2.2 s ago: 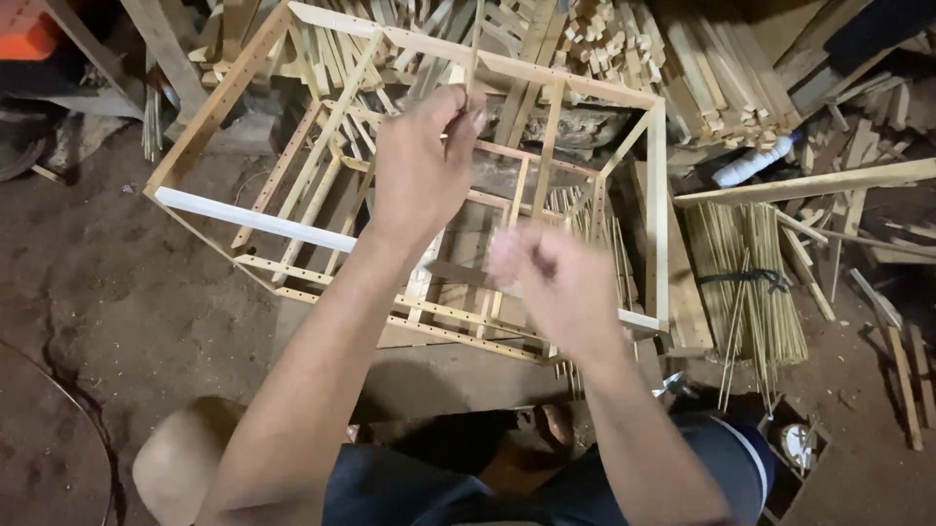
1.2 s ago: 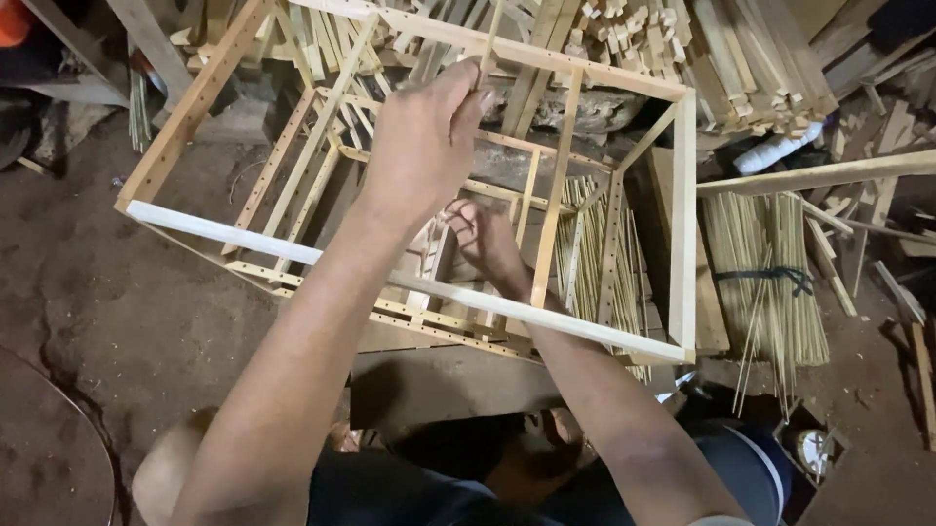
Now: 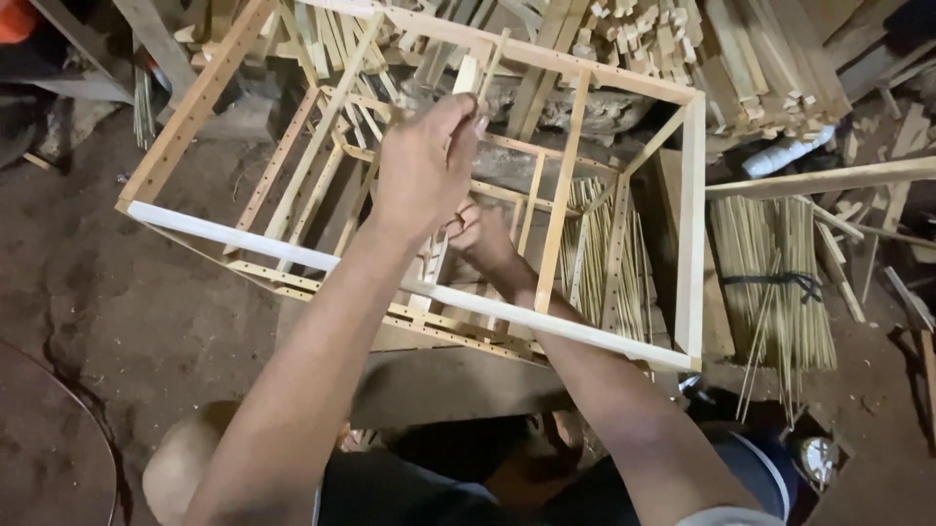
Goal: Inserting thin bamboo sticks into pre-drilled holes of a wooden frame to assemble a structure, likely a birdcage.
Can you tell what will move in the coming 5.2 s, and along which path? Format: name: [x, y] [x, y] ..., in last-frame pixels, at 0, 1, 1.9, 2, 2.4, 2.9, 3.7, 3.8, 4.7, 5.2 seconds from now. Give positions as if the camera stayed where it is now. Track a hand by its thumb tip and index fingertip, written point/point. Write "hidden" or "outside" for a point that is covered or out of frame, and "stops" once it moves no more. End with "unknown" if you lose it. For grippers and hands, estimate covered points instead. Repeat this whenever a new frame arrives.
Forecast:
thin bamboo stick: [471, 124] [458, 164] [448, 209] [443, 208] [445, 207] [442, 213] [440, 211] [439, 212] [452, 208] [453, 216]
left hand: [469, 128]/[477, 111] [476, 117]/[482, 127] [475, 106]/[433, 105] [474, 118]/[447, 105] [464, 132]/[458, 118] [462, 131]/[450, 121] [464, 125]/[456, 121] [463, 122]/[455, 120] [478, 136]/[469, 118] [479, 136]/[465, 111]
right hand: [448, 232]/[447, 220] [452, 216]/[455, 194] [453, 236]/[448, 239] [456, 246]/[446, 234] [457, 241]/[451, 242] [447, 240]/[439, 248] [476, 280]/[462, 268] [463, 245]/[452, 240] [452, 250]/[447, 251] [457, 257]/[452, 254]

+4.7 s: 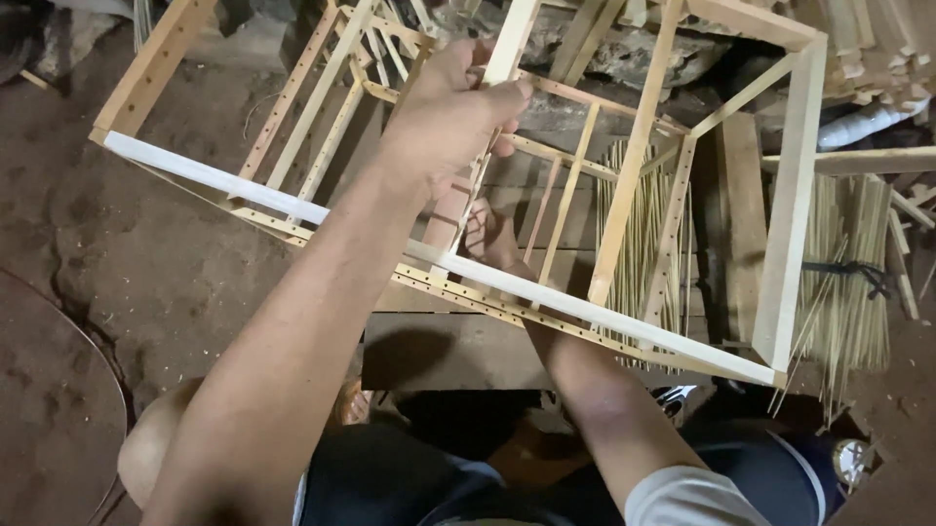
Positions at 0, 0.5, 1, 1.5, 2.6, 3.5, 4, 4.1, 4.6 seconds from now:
wooden birdcage frame: [475, 161] [478, 167] [480, 166] [476, 165] [475, 163] [440, 148] [467, 154] stops
left hand: [521, 92]/[511, 66] [522, 92]/[505, 56] [523, 91]/[511, 59] [516, 89]/[504, 56] [510, 100]/[506, 66] [503, 107]/[487, 79] [783, 438]/[799, 422] [800, 453]/[807, 440] [685, 359]/[664, 339]
right hand: [474, 215]/[469, 217] [479, 222]/[474, 218] [480, 226]/[469, 217] [474, 231]/[463, 224] [487, 240]/[489, 230] [450, 291]/[458, 263] [615, 370]/[617, 374] [663, 353]/[658, 350] [699, 319]/[697, 315]

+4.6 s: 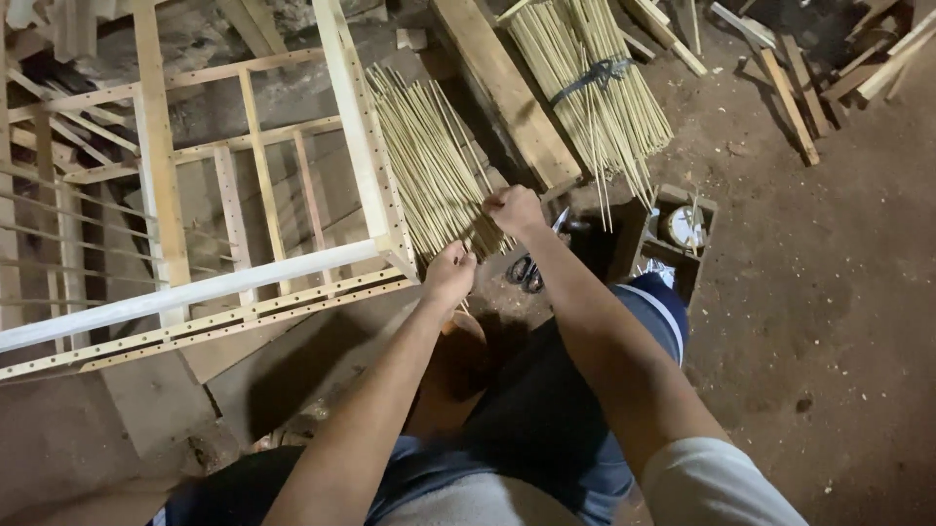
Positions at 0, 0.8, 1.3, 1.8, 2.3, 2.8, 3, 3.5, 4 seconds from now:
thin bamboo stick: [465, 146] [463, 153] [463, 93] [87, 126] outside outside outside outside outside
left hand: [472, 255]/[459, 246] [469, 248]/[465, 247] [479, 252]/[485, 258] outside/[32, 228] outside outside outside outside outside
right hand: [486, 208]/[486, 206] [479, 216]/[482, 223] [474, 212]/[474, 211] [136, 145]/[131, 126] outside [207, 235]/[185, 221] [56, 207]/[37, 166] [124, 184]/[89, 191] [139, 180]/[105, 198]

